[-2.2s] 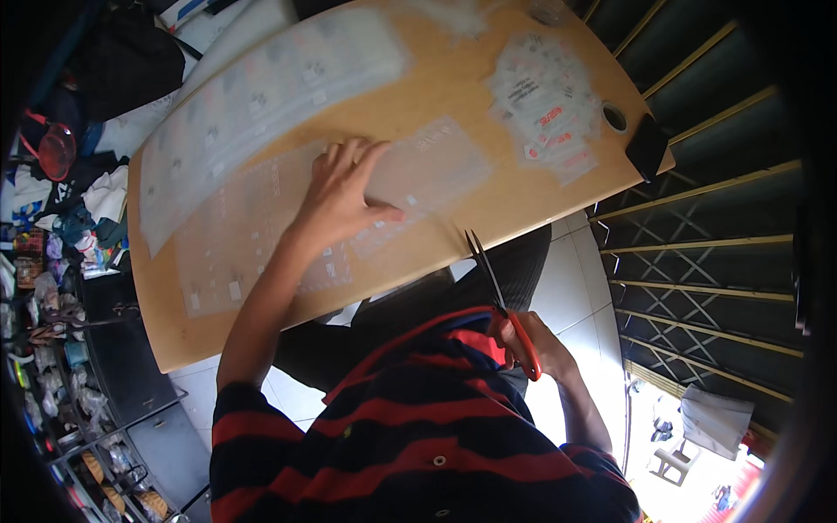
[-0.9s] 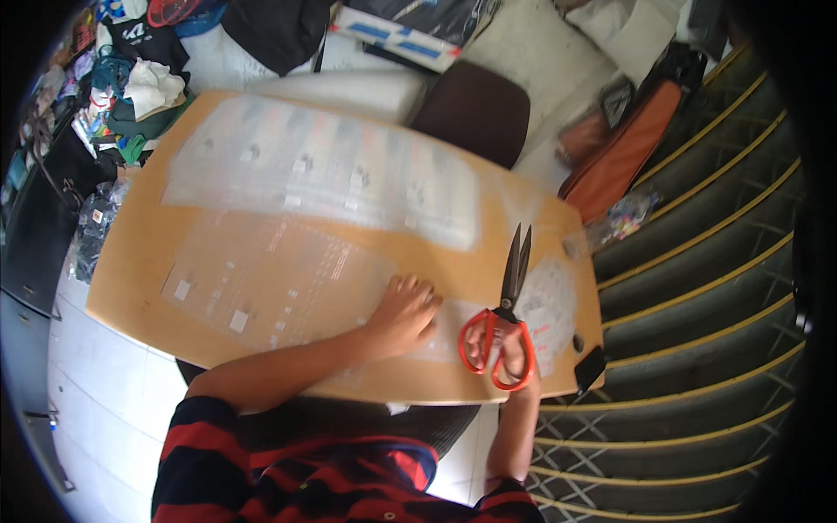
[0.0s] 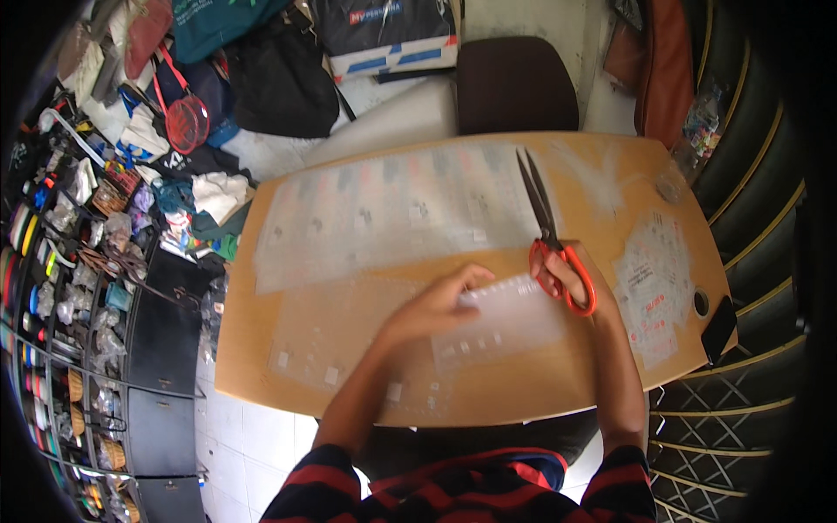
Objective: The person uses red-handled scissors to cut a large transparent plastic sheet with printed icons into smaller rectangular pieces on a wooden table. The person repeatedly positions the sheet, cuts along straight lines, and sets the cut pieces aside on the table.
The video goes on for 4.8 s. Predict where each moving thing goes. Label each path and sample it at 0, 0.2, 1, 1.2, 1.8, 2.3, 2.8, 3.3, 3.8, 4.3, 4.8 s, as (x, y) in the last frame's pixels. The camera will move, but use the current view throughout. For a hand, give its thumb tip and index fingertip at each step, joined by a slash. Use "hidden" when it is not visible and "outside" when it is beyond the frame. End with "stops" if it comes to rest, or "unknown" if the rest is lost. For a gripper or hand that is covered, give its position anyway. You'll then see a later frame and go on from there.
red-handled scissors: (551, 243) (550, 234) (516, 268) (512, 286) (516, 285) (480, 288) (486, 291) stops
small plastic piece with printed icons: (500, 320) (464, 290) (415, 249) (422, 245) (410, 231) (404, 239) (413, 229) (411, 230) (412, 231) (410, 234) (425, 235)
left hand: (477, 312)/(489, 284) (430, 290)/(441, 277) (402, 242)/(412, 239) (406, 238)/(414, 235) (387, 222)/(393, 214) (385, 226)/(388, 216) (394, 211)/(396, 201) (399, 205)/(399, 202) (403, 205)/(401, 202) (404, 211)/(401, 209) (412, 215)/(412, 208)
right hand: (543, 253)/(545, 278) (524, 246)/(532, 257) (508, 290)/(520, 289) (508, 311)/(539, 305) (514, 305)/(535, 308) (480, 324)/(490, 307) (477, 323)/(487, 310) (477, 322)/(492, 307) (477, 322)/(493, 308) (467, 320)/(499, 314) (470, 313)/(499, 313)

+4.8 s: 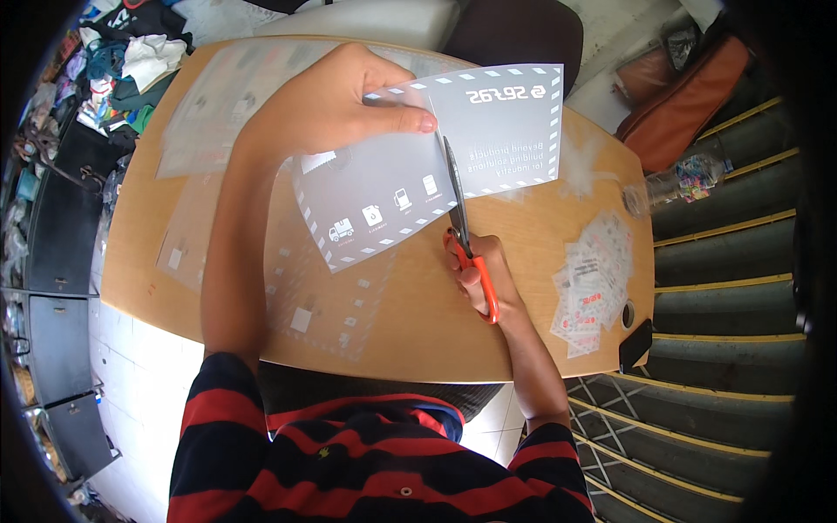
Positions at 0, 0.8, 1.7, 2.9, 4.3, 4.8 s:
red-handled scissors: (467, 243) (462, 240) (465, 239) (455, 231) (537, 162) (546, 157)
small plastic piece with printed icons: (421, 157) (415, 170) (404, 189) (351, 222) (419, 200) (485, 212)
small plastic piece with logo and text: hidden hidden hidden (462, 177) (458, 186) (521, 215)
left hand: (418, 126)/(413, 118) (420, 149)/(415, 136) (434, 166)/(419, 153) (416, 192)/(393, 189) (429, 206)/(476, 165) (507, 195)/(502, 178)
right hand: (440, 267)/(464, 272) (431, 265)/(459, 268) (436, 260)/(462, 269) (442, 255)/(457, 268) (526, 156)/(515, 185) (544, 152)/(522, 180)

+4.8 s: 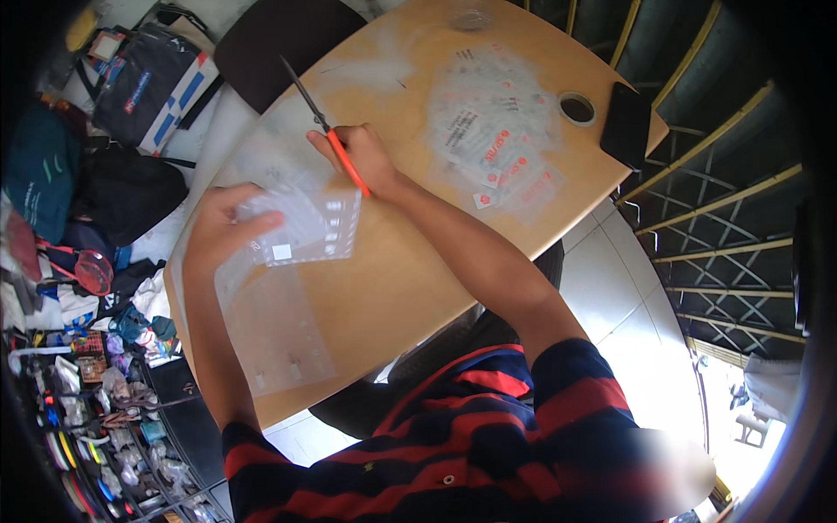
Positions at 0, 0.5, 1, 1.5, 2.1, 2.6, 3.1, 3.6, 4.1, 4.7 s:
red-handled scissors: (326, 128) (313, 151) (323, 148) (363, 287) (479, 369) (433, 382) (474, 380) (444, 376) (468, 376) (434, 365)
small plastic piece with printed icons: (309, 225) (474, 139) (492, 136) stops
small plastic piece with logo and text: (296, 216) (476, 128) hidden hidden hidden hidden hidden hidden hidden hidden
large transparent printed plastic sheet: (272, 324) (272, 324) (263, 349) (311, 336) (329, 311) (329, 317) (320, 318) stops
left hand: (281, 214)/(280, 204) (467, 120)/(453, 104) (298, 315)/(281, 294) (324, 329)/(292, 305) (336, 247)/(295, 218) (312, 231)/(285, 223) (309, 240)/(297, 232) (288, 233)/(289, 227) (276, 230)/(284, 232) (286, 227)/(290, 226)
right hand: (315, 131)/(339, 158) (295, 164)/(330, 183) (307, 153)/(338, 178) (360, 303)/(399, 315) (467, 406)/(487, 392) (420, 403)/(460, 414) (462, 404)/(492, 407) (428, 406)/(468, 396) (448, 410)/(484, 392) (418, 394)/(460, 388)

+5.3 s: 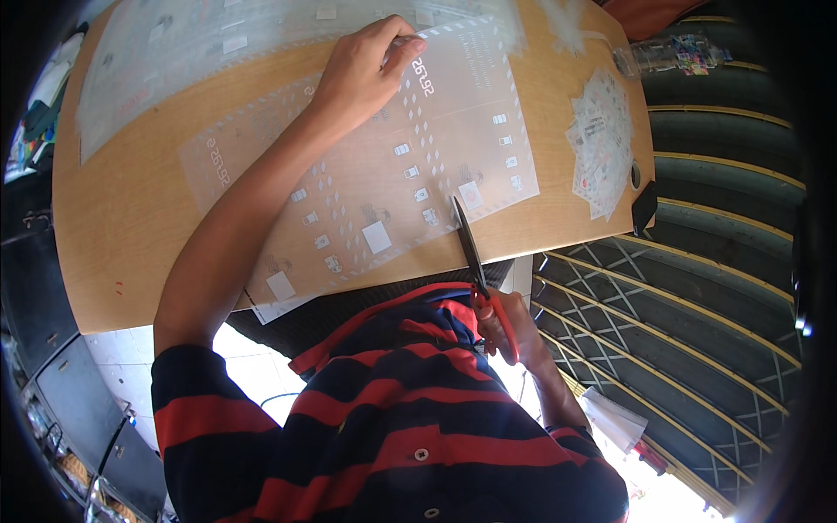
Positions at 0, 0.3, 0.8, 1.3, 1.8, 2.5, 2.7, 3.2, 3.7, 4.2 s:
red-handled scissors: (483, 288) (483, 286) (483, 274) (479, 270) (482, 266) (472, 265) (477, 270) (474, 263) (477, 250) (488, 261)
large transparent printed plastic sheet: (360, 170) (360, 170) (359, 172) (359, 172) (359, 171) (356, 168) (362, 168) (364, 171) (370, 174) (393, 181)
left hand: (425, 43)/(410, 43) (425, 44)/(411, 46) (426, 45)/(412, 43) (427, 44)/(412, 43) (428, 44)/(413, 43) (424, 39)/(409, 42) (425, 40)/(411, 44) (428, 47)/(417, 49) (436, 48)/(426, 56) (469, 53)/(455, 61)
right hand: (484, 312)/(481, 318) (485, 308)/(484, 322) (483, 284)/(489, 318) (483, 280)/(489, 316) (473, 281)/(483, 301) (477, 292)/(462, 304) (494, 313)/(464, 309) (488, 291)/(465, 298) (487, 272)/(473, 293) (491, 299)/(470, 292)

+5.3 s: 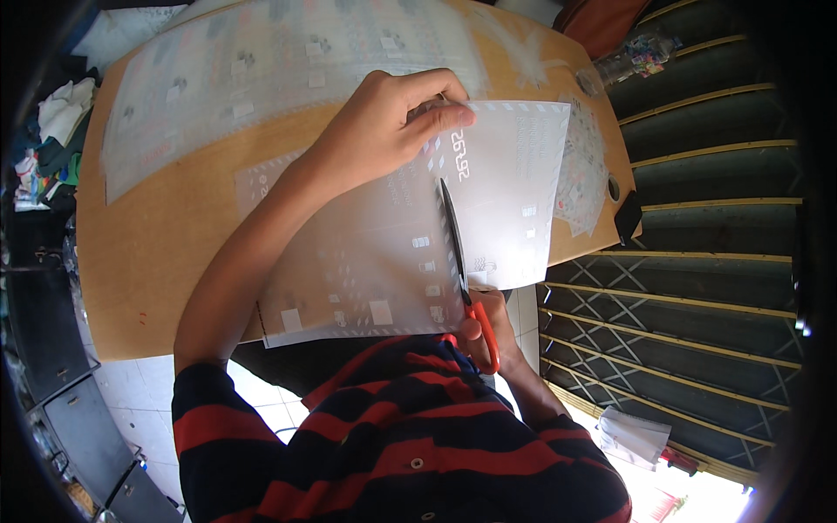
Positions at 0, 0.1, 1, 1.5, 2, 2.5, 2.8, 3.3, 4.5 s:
red-handled scissors: (467, 295) (469, 294) (467, 275) (468, 262) (468, 258) (464, 250) (456, 232) (495, 258) (488, 326)
large transparent printed plastic sheet: (399, 225) (400, 232) (389, 239) (385, 224) (376, 241) (367, 263) (358, 258) (316, 219) (285, 207)
narrow printed plastic strip: hidden hidden (512, 208) (501, 191) (497, 181) (489, 189) (488, 201) (488, 201) (474, 194)
left hand: (467, 120)/(452, 120) (476, 133)/(460, 131) (476, 124)/(473, 136) (446, 141)/(430, 142) (445, 165)/(417, 159) (442, 175)/(416, 174) (429, 178)/(403, 174) (366, 129)/(362, 112) (448, 217)/(447, 162)
right hand: (461, 312)/(455, 317) (473, 319)/(453, 317) (475, 302)/(455, 304) (472, 281)/(454, 300) (482, 283)/(455, 292) (473, 278)/(453, 290) (473, 249)/(454, 285) (518, 286)/(472, 293) (505, 326)/(480, 371)

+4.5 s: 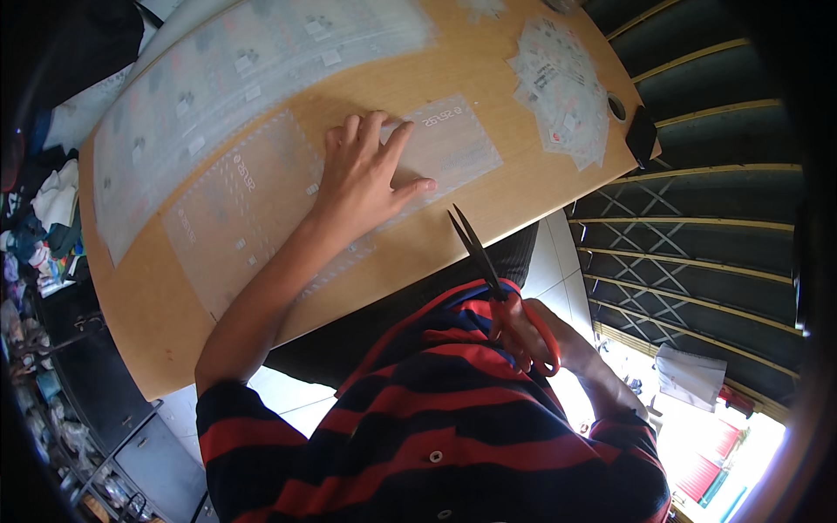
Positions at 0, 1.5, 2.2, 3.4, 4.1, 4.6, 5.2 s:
red-handled scissors: (498, 292) (487, 252) (488, 249) (481, 236) (483, 225) (479, 213) (474, 203)
left hand: (429, 183)/(410, 127) (439, 201)/(425, 132) (443, 204)/(422, 126) (442, 184)/(403, 116) (433, 177)/(402, 116) (435, 179)/(403, 114) (422, 162)/(381, 108)
right hand: (512, 290)/(501, 340) (486, 263)/(501, 299) (489, 256)/(504, 301) (482, 231)/(490, 290) (481, 220)/(500, 279) (476, 206)/(501, 270) (468, 196)/(497, 259)

